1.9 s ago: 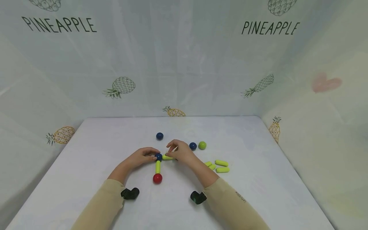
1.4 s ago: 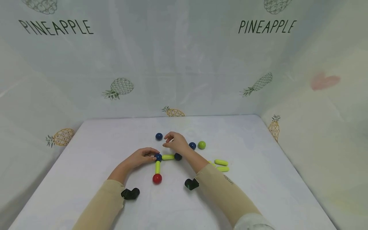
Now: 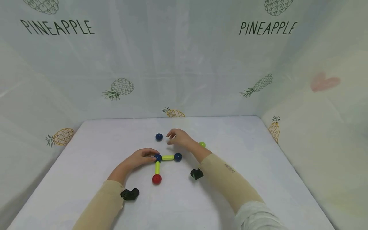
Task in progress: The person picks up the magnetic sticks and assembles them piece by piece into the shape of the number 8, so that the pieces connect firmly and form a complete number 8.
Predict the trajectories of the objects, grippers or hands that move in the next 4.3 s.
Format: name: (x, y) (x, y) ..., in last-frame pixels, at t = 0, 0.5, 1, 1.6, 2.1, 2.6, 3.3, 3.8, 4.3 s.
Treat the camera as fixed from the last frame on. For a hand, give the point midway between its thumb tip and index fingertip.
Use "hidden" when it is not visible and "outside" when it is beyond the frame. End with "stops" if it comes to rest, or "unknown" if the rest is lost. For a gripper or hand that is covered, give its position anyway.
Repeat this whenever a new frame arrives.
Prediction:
right hand: (167, 141) (176, 144) (187, 150) (198, 160) (206, 172) (212, 184) (220, 192) stops

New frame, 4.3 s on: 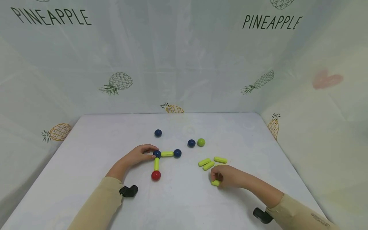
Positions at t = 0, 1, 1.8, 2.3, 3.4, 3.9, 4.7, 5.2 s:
yellow-green magnetic stick: (217, 183) (198, 174) (182, 167) (173, 170) (167, 174) stops
right hand: (218, 187) (199, 178) (180, 171) (172, 172) (166, 176) (166, 176) (173, 174) (170, 159)

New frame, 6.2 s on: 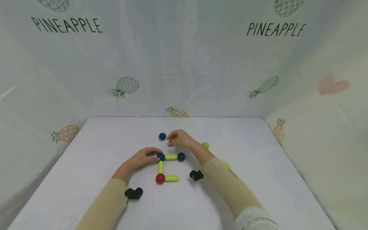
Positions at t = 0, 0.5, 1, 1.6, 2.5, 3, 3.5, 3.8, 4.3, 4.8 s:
blue magnetic ball: (162, 137) (162, 137) (162, 137) (164, 137) (175, 141) (180, 146) (183, 152) (183, 158) (184, 165) (185, 172)
right hand: (168, 144) (164, 138) (161, 138) (163, 139) (174, 143) (178, 148) (182, 155) (182, 161) (183, 168) (184, 175)

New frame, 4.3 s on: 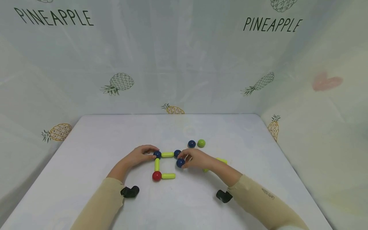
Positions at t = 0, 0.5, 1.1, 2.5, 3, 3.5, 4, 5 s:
blue magnetic ball: (181, 163) (181, 170) (181, 173) stops
right hand: (180, 166) (180, 173) (181, 177) (174, 181) (173, 180) (173, 179) (175, 179) (199, 171)

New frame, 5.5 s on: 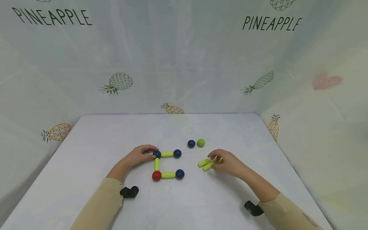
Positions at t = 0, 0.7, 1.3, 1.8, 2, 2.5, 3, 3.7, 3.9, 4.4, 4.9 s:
yellow-green magnetic stick: (220, 160) (220, 160) (219, 160) (219, 159) (217, 159) (208, 159) (197, 160) (186, 158) (183, 157) (180, 158) (179, 159)
right hand: (212, 164) (219, 163) (218, 163) (218, 162) (216, 161) (207, 161) (195, 163) (184, 159) (181, 158) (177, 157) (177, 157)

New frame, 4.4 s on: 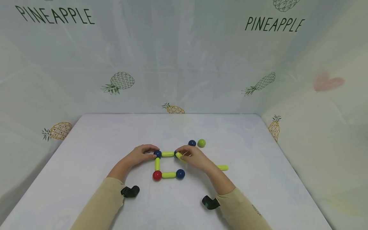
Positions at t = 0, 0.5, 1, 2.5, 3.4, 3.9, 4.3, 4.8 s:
right hand: (178, 157) (178, 157) (179, 159) (180, 161) (195, 161) (204, 163) (215, 167) (220, 170)

